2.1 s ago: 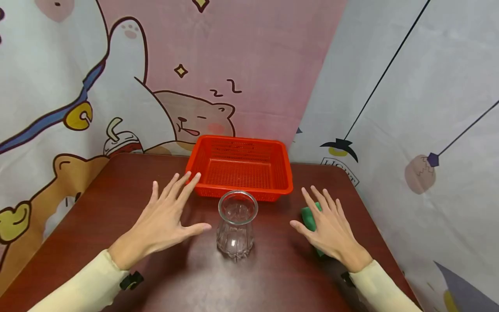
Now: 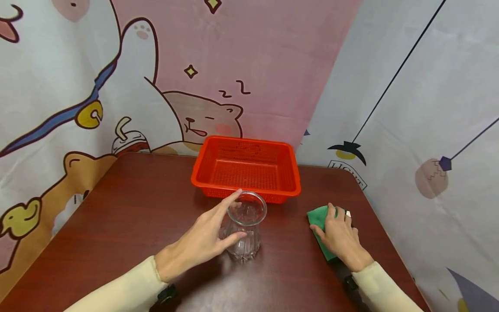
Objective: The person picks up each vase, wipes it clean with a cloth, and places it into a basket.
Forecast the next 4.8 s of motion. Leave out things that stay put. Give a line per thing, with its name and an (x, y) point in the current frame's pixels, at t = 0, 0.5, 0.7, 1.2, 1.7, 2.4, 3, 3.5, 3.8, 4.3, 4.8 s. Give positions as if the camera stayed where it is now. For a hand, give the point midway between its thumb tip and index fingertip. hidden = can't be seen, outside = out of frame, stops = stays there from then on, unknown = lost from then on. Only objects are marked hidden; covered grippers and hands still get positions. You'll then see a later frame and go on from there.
green cloth: (327, 228) (327, 228) (327, 228) (326, 226) (321, 223) (318, 224) (303, 224) (279, 229) stops
right hand: (326, 215) (324, 217) (324, 219) (323, 217) (323, 214) (321, 211) (304, 214) (279, 214) (275, 214) (270, 219) (268, 220)

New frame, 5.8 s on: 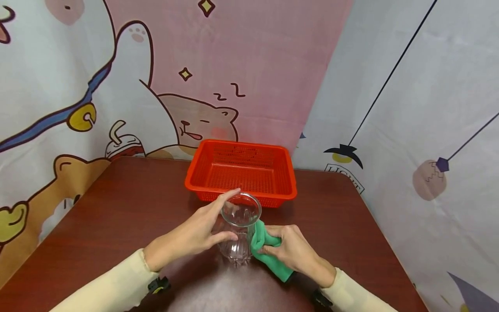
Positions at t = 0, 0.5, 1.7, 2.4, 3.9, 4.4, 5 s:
green cloth: (269, 250) (269, 252) (270, 252) (270, 252) (266, 235) stops
right hand: (260, 245) (261, 249) (261, 249) (261, 250) (262, 224) (263, 219) (259, 225)

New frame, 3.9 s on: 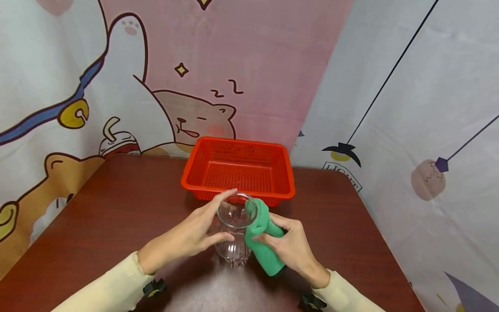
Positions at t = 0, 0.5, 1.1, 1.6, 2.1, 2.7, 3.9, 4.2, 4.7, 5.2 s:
green cloth: (264, 236) (264, 230) (263, 234) (265, 242) (267, 249) (267, 253) (267, 253) (267, 253) (266, 246) (264, 240)
right hand: (261, 225) (262, 220) (258, 226) (256, 234) (257, 247) (259, 245) (257, 245) (256, 243) (256, 235) (257, 227)

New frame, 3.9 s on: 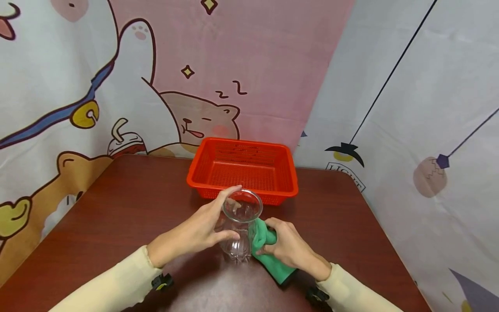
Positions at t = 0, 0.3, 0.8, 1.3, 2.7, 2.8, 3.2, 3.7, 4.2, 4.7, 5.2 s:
green cloth: (271, 250) (270, 249) (269, 242) (268, 236) (268, 224) (268, 224) (269, 221) (268, 226) (271, 233) (273, 239) (274, 242)
right hand: (261, 242) (260, 240) (259, 231) (261, 223) (263, 212) (264, 212) (266, 207) (262, 215) (263, 222) (265, 227) (265, 233)

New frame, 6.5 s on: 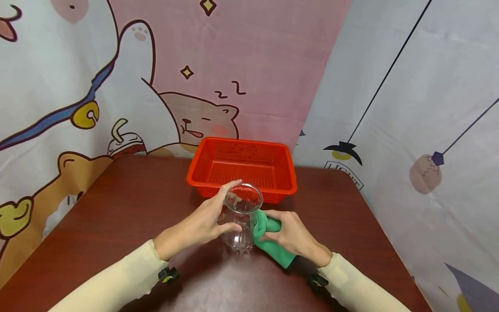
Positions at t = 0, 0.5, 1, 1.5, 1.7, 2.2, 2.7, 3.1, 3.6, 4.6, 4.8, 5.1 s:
green cloth: (271, 238) (270, 233) (269, 227) (270, 217) (272, 215) (269, 217) (269, 219) (269, 223) (271, 233) (272, 240) stops
right hand: (262, 227) (262, 219) (262, 212) (268, 202) (270, 201) (266, 204) (264, 207) (262, 212) (262, 225) (263, 234) stops

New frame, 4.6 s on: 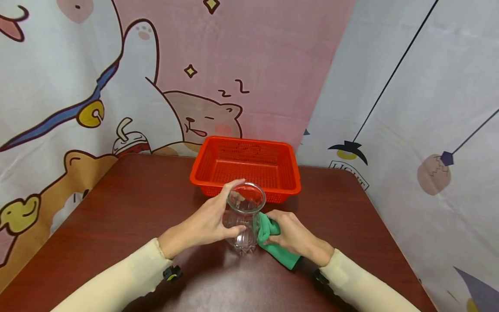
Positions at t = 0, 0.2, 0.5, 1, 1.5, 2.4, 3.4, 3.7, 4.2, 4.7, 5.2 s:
green cloth: (275, 240) (275, 241) (275, 241) (276, 240) (275, 234) (274, 224) (276, 216) (275, 216) (275, 217) stops
right hand: (266, 234) (265, 232) (265, 232) (265, 230) (265, 223) (264, 210) (270, 201) (269, 201) (268, 203) (266, 206) (264, 211)

